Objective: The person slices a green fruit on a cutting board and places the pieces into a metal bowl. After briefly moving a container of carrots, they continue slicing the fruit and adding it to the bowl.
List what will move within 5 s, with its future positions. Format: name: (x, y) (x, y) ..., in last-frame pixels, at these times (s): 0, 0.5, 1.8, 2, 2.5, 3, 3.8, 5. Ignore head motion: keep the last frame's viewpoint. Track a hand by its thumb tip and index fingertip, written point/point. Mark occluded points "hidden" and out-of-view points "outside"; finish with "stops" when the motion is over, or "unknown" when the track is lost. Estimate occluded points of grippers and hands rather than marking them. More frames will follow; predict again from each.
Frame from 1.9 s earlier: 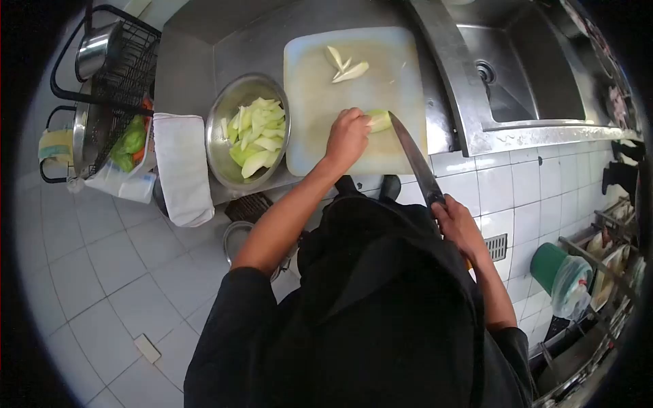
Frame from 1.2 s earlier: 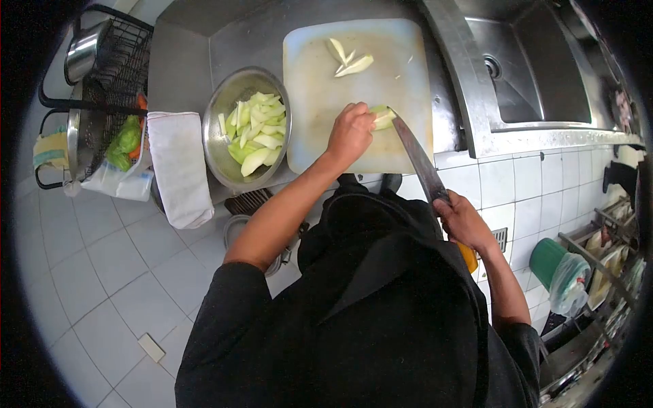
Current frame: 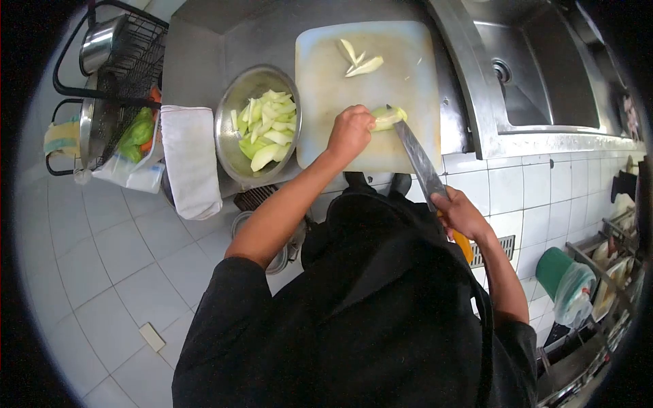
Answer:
large knife with orange handle: (428, 178) (425, 178) (420, 180) (420, 181) (413, 180) (408, 180) (411, 185) (448, 200)
left hand: (370, 123)/(372, 120) (371, 125)/(372, 121) (367, 127)/(367, 124) (363, 128)/(364, 126) (363, 127)/(364, 124) (357, 130)/(357, 127) (392, 124)/(398, 110) (382, 115)/(376, 99)
right hand: (434, 193)/(434, 203) (430, 194)/(429, 201) (423, 195)/(427, 205) (423, 195)/(425, 206) (418, 194)/(418, 203) (413, 194)/(414, 203) (415, 198)/(418, 207) (456, 220)/(458, 229)

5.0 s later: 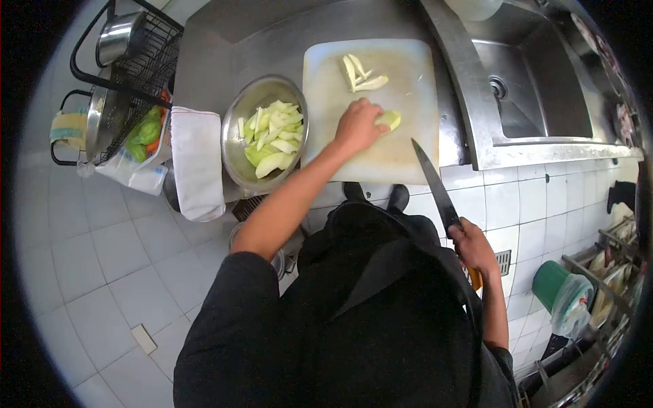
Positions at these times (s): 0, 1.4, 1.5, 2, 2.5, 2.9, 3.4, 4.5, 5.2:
large knife with orange handle: (446, 209) (439, 206) (437, 207) (429, 201) (424, 199) (423, 193) (421, 187) (419, 175) (407, 165)
peeled green fruit wedge: (383, 121) (386, 139) (387, 137) (383, 135) stops
left hand: (384, 127)/(379, 113) (387, 150)/(382, 140) (387, 147)/(382, 138) (378, 146)/(377, 138) (379, 148)/(378, 138) (379, 149)/(380, 143) (382, 142)/(382, 137) stops
right hand: (454, 227)/(456, 236) (449, 227)/(453, 227) (448, 227)/(452, 227) (439, 222)/(443, 219) (434, 220)/(437, 215) (429, 211)/(431, 215) (427, 199)/(426, 205) (423, 187)/(422, 191) (408, 177)/(413, 182)

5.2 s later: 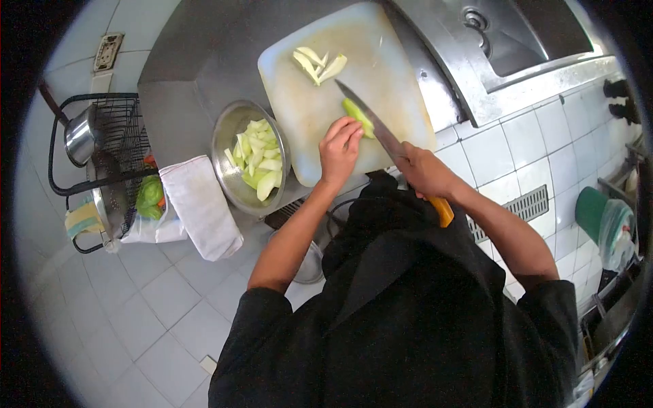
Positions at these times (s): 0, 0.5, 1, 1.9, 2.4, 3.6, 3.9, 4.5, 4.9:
large knife with orange handle: (394, 147) (386, 146) (386, 144) (387, 143) (397, 153) (399, 154) (400, 153) (400, 153) (432, 147)
peeled green fruit wedge: (359, 118) (360, 121) (362, 121) (362, 127) (370, 132) (367, 136) (366, 136) (357, 146) (306, 136)
left hand: (358, 131)/(357, 125) (358, 133)/(353, 127) (357, 132)/(352, 126) (365, 135)/(355, 121) (379, 156)/(370, 140) (375, 152)/(370, 137) (377, 153)/(371, 140) (359, 162)/(355, 162) (363, 146)/(358, 136)
right hand: (398, 161)/(407, 163) (406, 165)/(409, 162) (401, 163)/(407, 160) (402, 158)/(403, 151) (411, 171)/(415, 166) (410, 167)/(415, 161) (412, 166)/(415, 161) (411, 166)/(416, 159) (446, 170)/(451, 161)

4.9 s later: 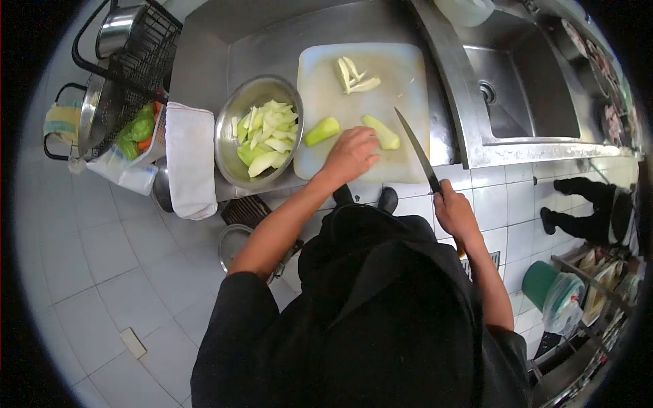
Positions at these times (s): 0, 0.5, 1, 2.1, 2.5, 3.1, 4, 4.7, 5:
large knife with orange handle: (430, 173) (432, 182) (431, 177) (413, 167) (421, 158) (430, 173) (430, 171) (433, 173) (411, 179)
peeled green fruit wedge: (321, 132) (321, 132) (321, 132) (321, 132) (321, 132) (321, 132) (321, 132) (372, 141) (374, 140)
left hand: (373, 155)/(373, 144) (387, 141)/(385, 134) (382, 141)/(382, 136) (372, 132)/(371, 129) (368, 131)/(371, 123) (380, 126)/(396, 118) (276, 97)/(256, 84) (368, 150)/(372, 137) (371, 147)/(373, 139)
right hand: (437, 195)/(441, 189) (443, 207)/(446, 201) (447, 202)/(449, 197) (427, 187)/(427, 180) (427, 175)/(432, 175) (432, 196)/(436, 196) (432, 192)/(436, 194) (439, 198)/(441, 187) (423, 204)/(425, 193)

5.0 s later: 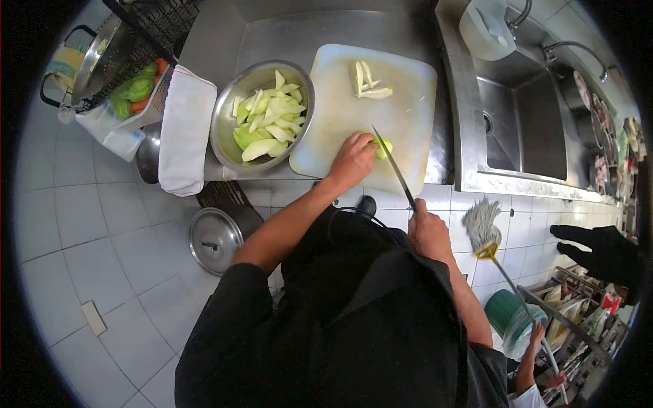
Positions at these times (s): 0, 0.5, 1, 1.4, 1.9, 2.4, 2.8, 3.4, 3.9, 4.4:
large knife with orange handle: (407, 192) (399, 177) (394, 180) (391, 180) (421, 175) (422, 194) stops
peeled green fruit wedge: (377, 148) (378, 143) (372, 144) (372, 144) (380, 145) (384, 143) (381, 129) (272, 90) hidden hidden
left hand: (373, 154)/(377, 146) (372, 152)/(374, 145) (365, 146)/(366, 140) (364, 148)/(364, 145) (370, 146)/(391, 129) (379, 151)/(397, 135) (376, 137)/(382, 121) (289, 99)/(273, 89) (257, 156)/(252, 141) (258, 156)/(253, 142)
right hand: (415, 218)/(418, 208) (408, 197)/(409, 191) (407, 204)/(407, 197) (401, 200)/(402, 194) (422, 194)/(425, 194) (421, 214)/(424, 216) (420, 215)/(422, 215) (421, 210)/(422, 211) stops

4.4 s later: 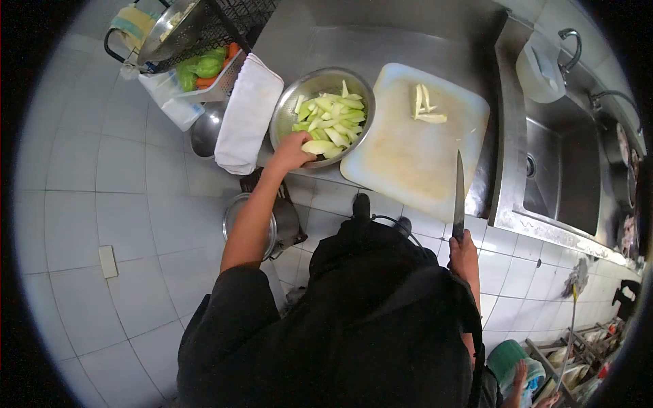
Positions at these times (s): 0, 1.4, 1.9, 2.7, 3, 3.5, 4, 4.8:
large knife with orange handle: (459, 218) (459, 216) (460, 220) (457, 232) (453, 238) (451, 231) (452, 235) (449, 237)
long peeled green fruit wedge: (317, 147) (391, 150) (413, 149) (423, 172) (428, 179) (427, 178) (421, 173) (420, 171)
left hand: (312, 153)/(310, 140) (381, 158)/(375, 140) (406, 167)/(402, 157) (411, 178)/(415, 166) (421, 188)/(427, 178) (416, 188)/(421, 178) (409, 175)/(412, 166) (410, 173)/(414, 165)
right hand: (453, 238)/(458, 236) (454, 236)/(461, 234) (456, 235)/(462, 234) (455, 253)/(462, 239) (452, 264)/(459, 244) (452, 256)/(458, 242) (453, 247)/(452, 256) (451, 253)/(448, 262)

